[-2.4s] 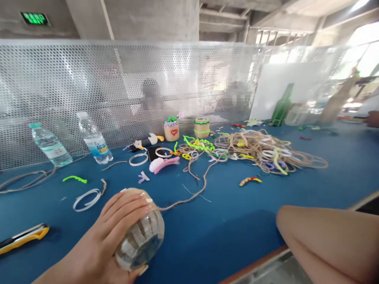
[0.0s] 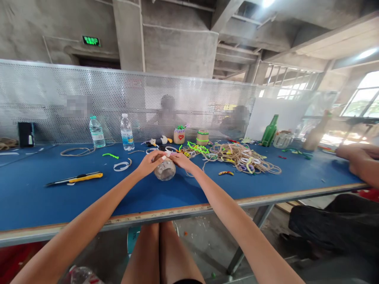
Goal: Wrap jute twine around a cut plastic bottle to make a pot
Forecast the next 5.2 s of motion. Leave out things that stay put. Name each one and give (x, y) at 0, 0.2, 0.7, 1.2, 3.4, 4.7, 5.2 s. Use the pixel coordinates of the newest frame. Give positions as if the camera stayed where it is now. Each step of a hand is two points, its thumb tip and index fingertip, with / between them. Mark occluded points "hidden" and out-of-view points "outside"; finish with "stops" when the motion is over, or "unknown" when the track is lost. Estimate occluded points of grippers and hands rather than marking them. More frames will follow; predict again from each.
long jute twine strand: (204, 166) (203, 167) (186, 175) (185, 176) (188, 174) hidden hidden
right hand: (166, 157)/(167, 161) (165, 156)/(166, 158) (167, 153)/(166, 152) (164, 162)/(164, 154) (194, 167)/(186, 148) (175, 175)/(160, 154) (175, 177)/(161, 155)

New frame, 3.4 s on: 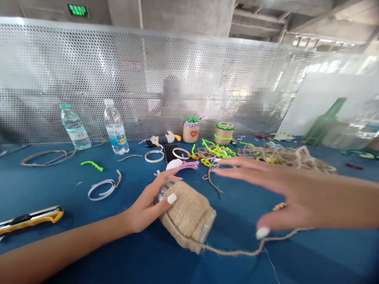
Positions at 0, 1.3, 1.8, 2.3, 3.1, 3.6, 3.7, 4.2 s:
twine-wrapped cut plastic bottle: (187, 215) (179, 213) (182, 212) (185, 213) (189, 201) (188, 199) (185, 199) (190, 199)
long jute twine strand: (237, 252) hidden hidden (124, 208) (114, 195) (110, 197) (111, 197) (116, 193)
right hand: (248, 226)/(219, 170) (198, 237)/(163, 180) (198, 240)/(165, 181) (199, 248)/(175, 181) (195, 226)/(187, 177) (191, 210)/(181, 176) (190, 214)/(180, 180) (202, 210)/(187, 182)

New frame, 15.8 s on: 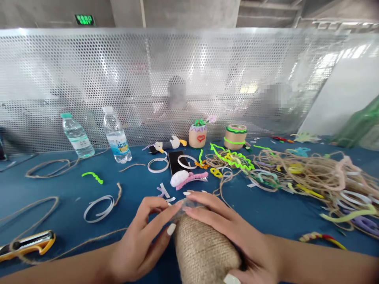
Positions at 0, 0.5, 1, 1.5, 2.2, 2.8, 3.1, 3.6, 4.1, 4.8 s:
twine-wrapped cut plastic bottle: (204, 246) (204, 237) (205, 239) (200, 238) (202, 239) (201, 238) (200, 241) stops
long jute twine strand: (95, 239) (99, 233) (100, 235) (104, 232) (107, 232) (110, 232) (99, 236) stops
left hand: (165, 227)/(181, 207) (165, 226)/(186, 213) (166, 224)/(190, 213) (167, 226)/(192, 214) (167, 234)/(188, 220) (166, 234)/(184, 226) (168, 235)/(183, 229) (167, 235)/(183, 226) stops
right hand: outside/(192, 210) (234, 282)/(200, 204) (235, 280)/(199, 200) (212, 274)/(184, 195) (220, 260)/(196, 209) (231, 278)/(195, 215) outside/(195, 219) (234, 283)/(196, 218) outside/(194, 218) outside/(196, 219)

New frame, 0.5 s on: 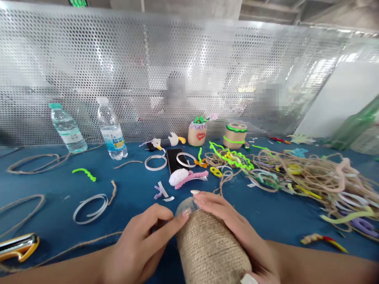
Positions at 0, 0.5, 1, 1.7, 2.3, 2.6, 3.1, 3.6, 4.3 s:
long jute twine strand: (89, 241) (90, 244) (95, 241) (98, 242) (102, 241) (89, 246) (89, 247) (91, 247) (88, 248)
left hand: (165, 231)/(190, 216) (166, 228)/(194, 216) (168, 230)/(196, 218) (168, 240)/(193, 225) (168, 241)/(188, 232) (170, 242)/(186, 235) (169, 241)/(187, 231) (168, 240)/(189, 230) (166, 240)/(187, 229)
right hand: outside/(206, 207) outside/(205, 203) outside/(189, 198) (230, 272)/(201, 213) outside/(202, 220) outside/(201, 224) outside/(202, 224) outside/(200, 223) outside/(202, 224)

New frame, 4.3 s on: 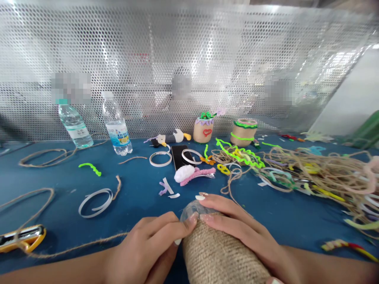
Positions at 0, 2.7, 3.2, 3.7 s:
twine-wrapped cut plastic bottle: (219, 252) (227, 246) (224, 244) (223, 245)
left hand: (172, 238)/(196, 227) (180, 243)/(201, 230) stops

